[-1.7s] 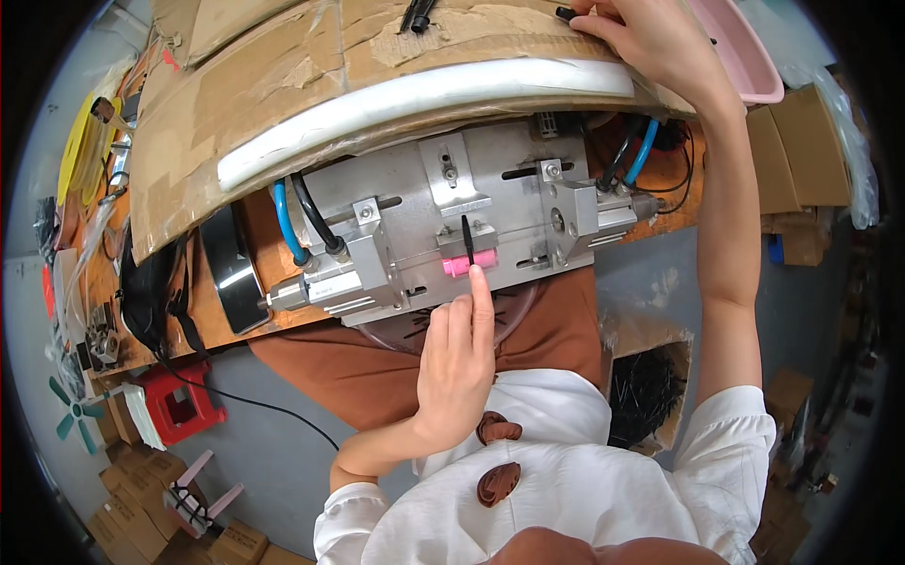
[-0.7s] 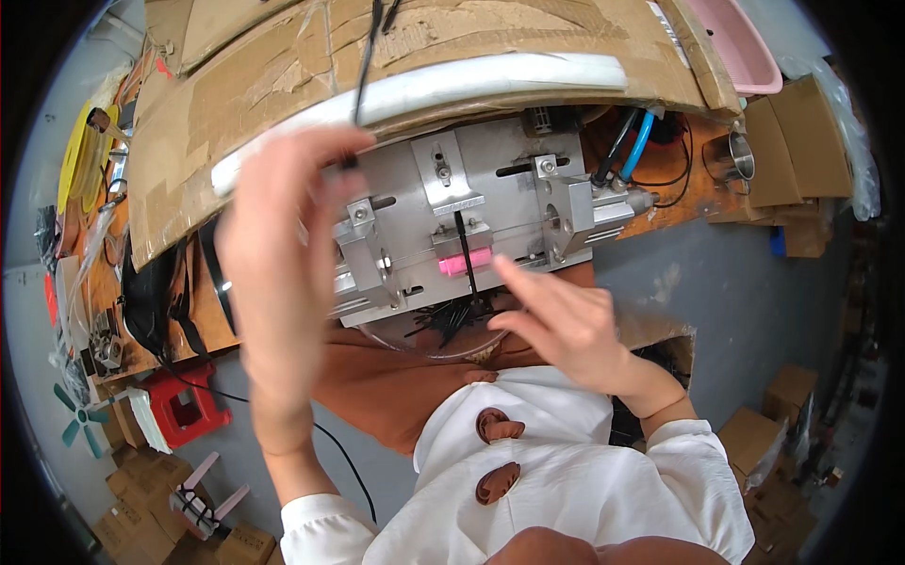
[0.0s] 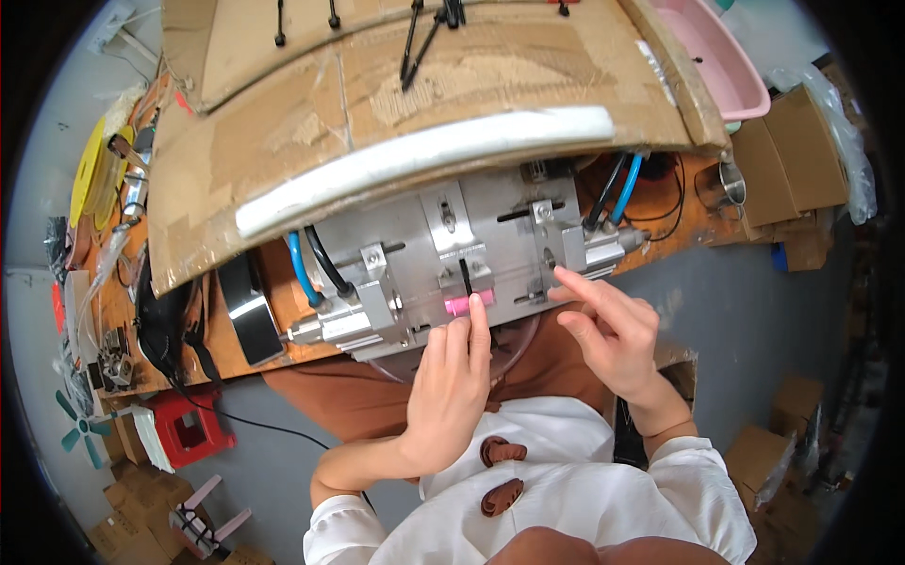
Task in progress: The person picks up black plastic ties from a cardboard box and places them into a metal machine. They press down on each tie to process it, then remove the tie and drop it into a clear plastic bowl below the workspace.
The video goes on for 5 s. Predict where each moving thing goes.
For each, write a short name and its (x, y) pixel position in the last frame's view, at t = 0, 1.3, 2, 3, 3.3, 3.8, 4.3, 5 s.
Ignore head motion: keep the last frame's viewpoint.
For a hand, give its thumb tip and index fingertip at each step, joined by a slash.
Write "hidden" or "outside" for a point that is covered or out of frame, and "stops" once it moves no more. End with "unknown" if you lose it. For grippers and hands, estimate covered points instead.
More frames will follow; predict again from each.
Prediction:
black plastic tie: hidden (360, 114) (358, 303) hidden hidden hidden hidden hidden
black plastic tie: hidden (412, 59) hidden (466, 293) (473, 310) hidden hidden hidden
black plastic tie: hidden hidden (322, 107) (326, 118) (328, 190) (460, 284) hidden hidden
black plastic tie: hidden (431, 86) (431, 86) (431, 86) (431, 86) (568, 105) (469, 291) hidden
black plastic tie: hidden (462, 69) (462, 69) (462, 69) (462, 69) (462, 69) (482, 51) (472, 281)
black plastic tie: hidden (443, 64) (443, 64) (443, 64) (443, 64) (443, 64) (443, 64) (482, 222)
left hand: (468, 348)/(473, 282) (369, 129)/(356, 106) (355, 313)/(354, 280) (352, 127)/(340, 111) (381, 278)/(378, 239) (472, 353)/(471, 295) (416, 64)/(433, 52) (478, 358)/(482, 306)
right hand: (555, 310)/(561, 263) (426, 62)/(423, 37) outside (486, 350)/(471, 308) (490, 270)/(449, 212) (567, 198)/(561, 167) (483, 343)/(475, 307) (485, 41)/(476, 32)

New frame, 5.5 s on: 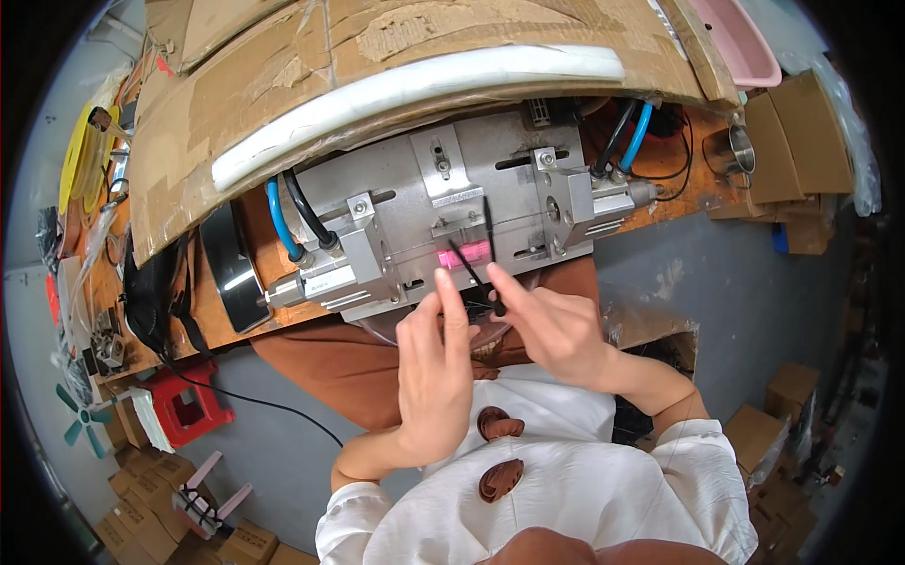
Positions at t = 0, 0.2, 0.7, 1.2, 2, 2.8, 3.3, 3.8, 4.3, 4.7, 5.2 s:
black plastic tie: (491, 247) (461, 242) hidden hidden hidden hidden hidden hidden hidden hidden hidden
black plastic tie: hidden hidden hidden hidden (276, 28) (276, 28) (276, 28) (276, 28) (255, 59) (390, 288) (461, 235)
black plastic tie: hidden hidden hidden hidden hidden outside outside outside outside outside (650, 20)
left hand: (461, 333)/(448, 270) (448, 339)/(429, 279) (268, 6)/outside (313, 5)/outside (496, 364)/(489, 347) (512, 346)/(503, 332) (276, 98)/(282, 77) (247, 93)/(253, 70) (242, 136)/(247, 102) (381, 299)/(378, 233) (460, 319)/(465, 252)
right hand: (508, 311)/(494, 264) (487, 306)/(467, 259) outside outside (394, 30)/(393, 29) unknown

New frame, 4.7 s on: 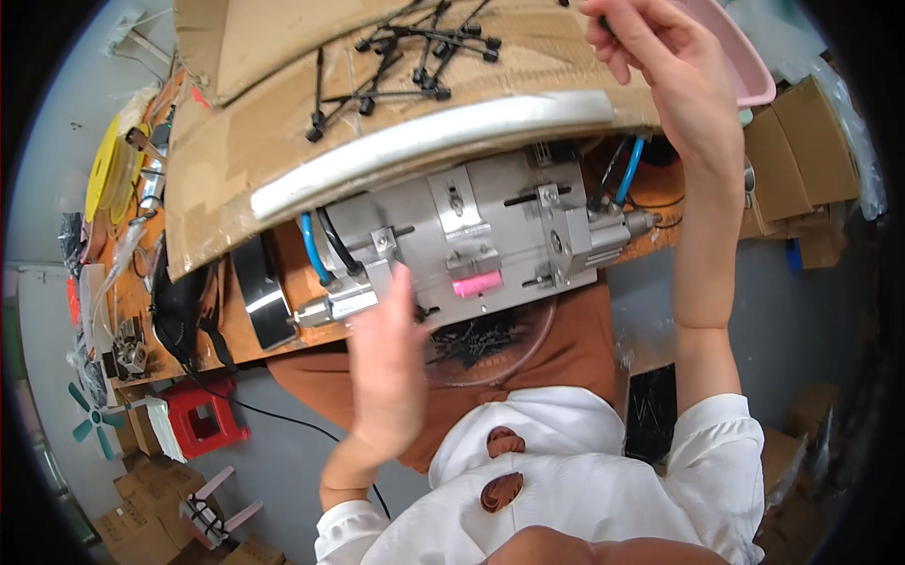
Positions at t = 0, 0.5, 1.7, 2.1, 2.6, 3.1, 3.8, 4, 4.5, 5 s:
black plastic tie: (416, 308) (479, 265) hidden hidden hidden hidden hidden hidden hidden hidden
black plastic tie: (604, 21) (629, 70) (480, 280) (480, 280) hidden hidden hidden hidden hidden hidden
black plastic tie: (385, 95) (385, 95) (448, 101) (438, 319) (475, 267) hidden hidden hidden hidden hidden
black plastic tie: (450, 42) (450, 42) (435, 40) (512, 67) (652, 154) (480, 278) hidden hidden hidden hidden
black plastic tie: (353, 93) (353, 93) (353, 93) (353, 93) (353, 93) (364, 106) (481, 264) (491, 288) hidden hidden
black plastic tie: (444, 34) (444, 34) (444, 34) (444, 34) (444, 34) (444, 34) (597, 50) (542, 255) (477, 270) (470, 277)
left hand: (407, 320)/(406, 261) (478, 342)/(484, 280) (478, 118)/(443, 90) (435, 331)/(429, 282) (481, 334)/(482, 274) (331, 153)/(349, 134) (489, 334)/(485, 279) (450, 261)/(450, 195) (381, 119)/(380, 110) (295, 96)/(319, 91)
right hand: (602, 12)/(588, 11) (650, 152)/(642, 122) (484, 29)/(483, 15) (591, 7)/outside (585, 264)/(612, 222) (497, 337)/(482, 284) (599, 96)/(588, 71) (542, 322)/(541, 291) (498, 331)/(483, 283) (568, 41)/(556, 22)

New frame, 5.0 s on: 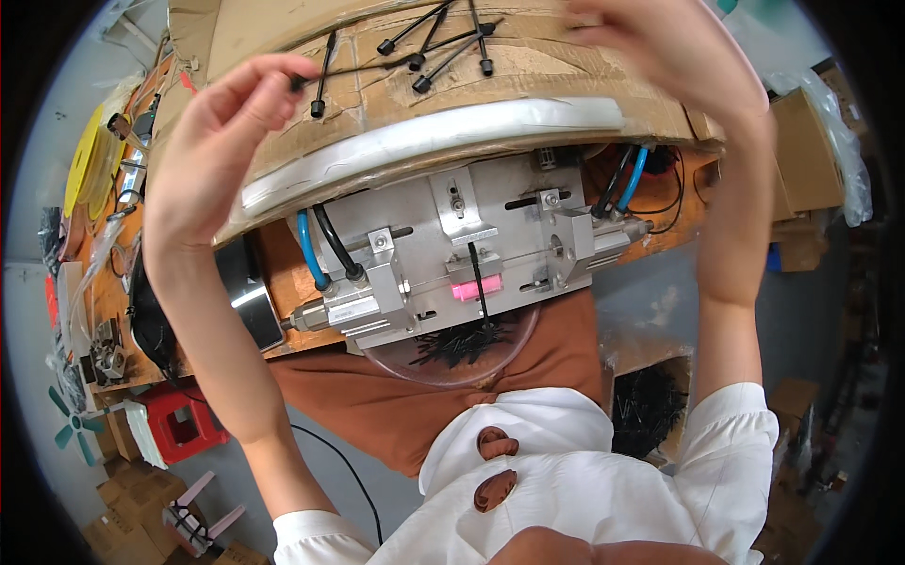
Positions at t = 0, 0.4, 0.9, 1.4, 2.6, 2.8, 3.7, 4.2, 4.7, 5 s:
black plastic tie: (389, 62) (284, 23) (398, 173) (466, 269) hidden hidden hidden hidden hidden hidden
black plastic tie: (455, 55) (455, 55) (499, 43) (681, 73) hidden hidden hidden hidden hidden hidden
black plastic tie: (324, 73) (324, 73) (324, 73) (324, 73) (472, 266) (482, 303) hidden hidden hidden hidden
black plastic tie: (478, 34) (478, 34) (478, 34) (478, 34) (544, 247) (551, 281) (473, 283) (472, 283) hidden hidden
black plastic tie: (413, 27) (413, 27) (413, 27) (413, 27) (413, 27) (413, 27) (340, 41) (293, 56) (470, 265) (468, 267)
black plastic tie: (430, 32) (430, 32) (430, 32) (430, 32) (430, 32) (430, 32) (430, 32) (430, 32) (518, 57) (575, 82)
left hand: (287, 84)/(311, 81) (266, 82)/(274, 49) (455, 356)/(449, 292) (473, 340)/(476, 287) (477, 340)/(478, 286) (441, 263)/(460, 193) (359, 61)/(368, 40) (286, 123)/(287, 57) (477, 344)/(478, 290) (474, 341)/(475, 284)
right hand: (573, 45)/(561, 25) (573, 14)/(574, 8) outside/(463, 4) (648, 156)/(642, 127) (556, 52)/(545, 40) (550, 307)/(554, 265) (493, 337)/(479, 296) (489, 338)/(476, 299) (400, 26)/(394, 16) (575, 124)/(555, 87)

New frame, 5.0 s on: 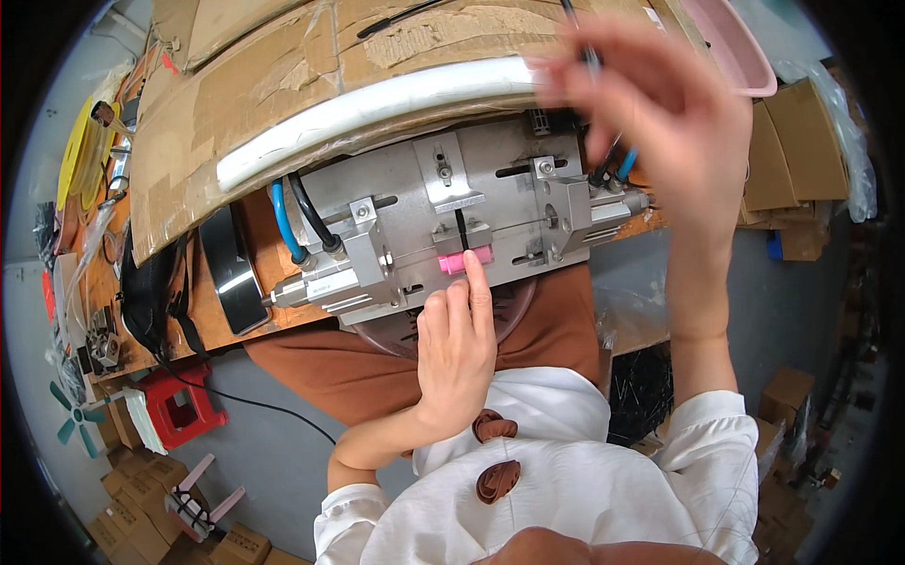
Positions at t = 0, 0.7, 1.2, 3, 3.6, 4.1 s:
black plastic tie: (577, 28) (477, 258) hidden hidden hidden hidden
black plastic tie: (410, 13) (410, 13) outside hidden hidden hidden
left hand: (468, 314)/(470, 253) (373, 235)/(372, 156) outside outside outside outside
right hand: (578, 75)/(554, 35) (517, 258)/(493, 200) (522, 35)/(513, 25) outside outside outside

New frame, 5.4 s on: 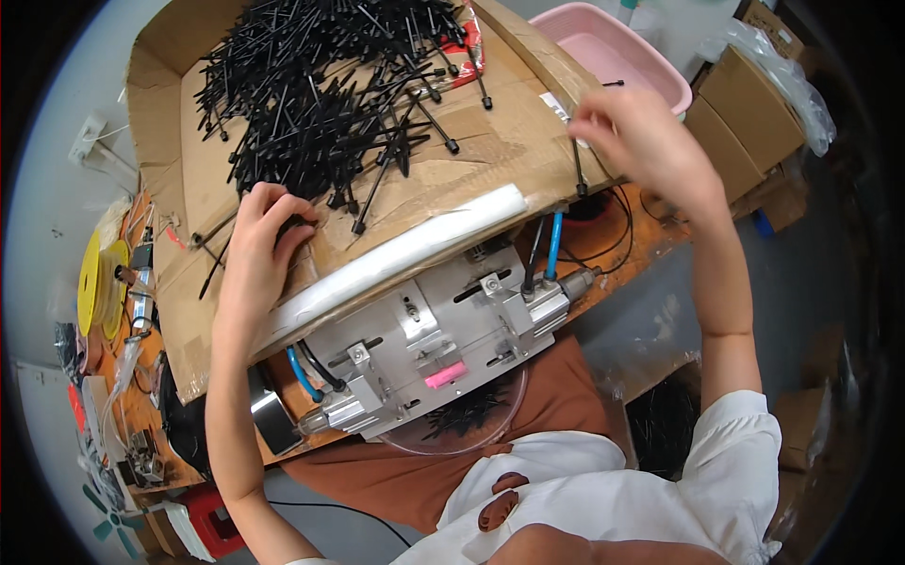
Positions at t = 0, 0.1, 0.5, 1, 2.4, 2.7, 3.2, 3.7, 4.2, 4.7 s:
black plastic tie: (578, 164) (574, 150) (475, 142) hidden hidden hidden hidden hidden hidden hidden
black plastic tie: hidden hidden hidden (269, 264) (436, 348) (441, 346) (455, 385) hidden hidden hidden
black plastic tie: hidden hidden hidden (405, 147) (564, 159) (602, 163) (458, 368) (444, 363) (442, 376) hidden
black plastic tie: hidden hidden hidden hidden hidden hidden hidden (333, 230) (353, 333) (442, 348)
black plastic tie: hidden hidden hidden hidden hidden hidden hidden (431, 158) (417, 165) (556, 137)
left hand: (294, 228)/(302, 212) (286, 231)/(295, 215) (229, 286)/(232, 273) (242, 302)/(239, 281) (471, 405)/(450, 370) (472, 401)/(451, 364) (307, 252)/(309, 225) (308, 267)/(313, 249) (392, 405)/(362, 352) (472, 406)/(454, 364)
right hand: (561, 133)/(582, 128) (570, 172)/(595, 171) (524, 145)/(534, 140) (429, 135)/(407, 129) (639, 171)/(590, 148) (633, 226)/(617, 191) (477, 416)/(461, 377) (472, 411)/(447, 376) (443, 170)/(438, 153) (591, 152)/(562, 125)

